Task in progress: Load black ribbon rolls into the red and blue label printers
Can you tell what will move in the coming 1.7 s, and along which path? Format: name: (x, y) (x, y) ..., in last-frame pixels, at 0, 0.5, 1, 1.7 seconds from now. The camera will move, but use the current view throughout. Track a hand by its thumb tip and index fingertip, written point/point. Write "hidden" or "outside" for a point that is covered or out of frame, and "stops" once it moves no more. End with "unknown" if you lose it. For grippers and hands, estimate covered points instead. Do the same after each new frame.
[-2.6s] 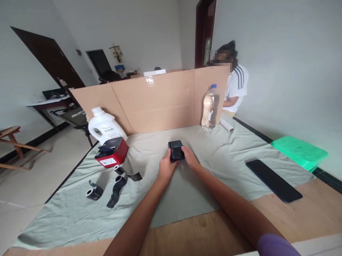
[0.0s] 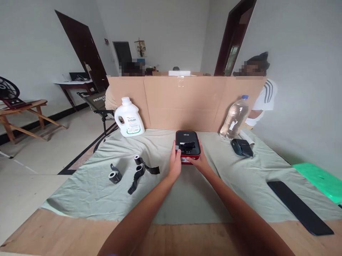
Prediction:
left hand: (177, 148)/(175, 140) (177, 154)/(175, 145) (179, 155)/(178, 153) (179, 155)/(177, 154)
right hand: (186, 156)/(196, 138) (185, 161)/(196, 144) stops

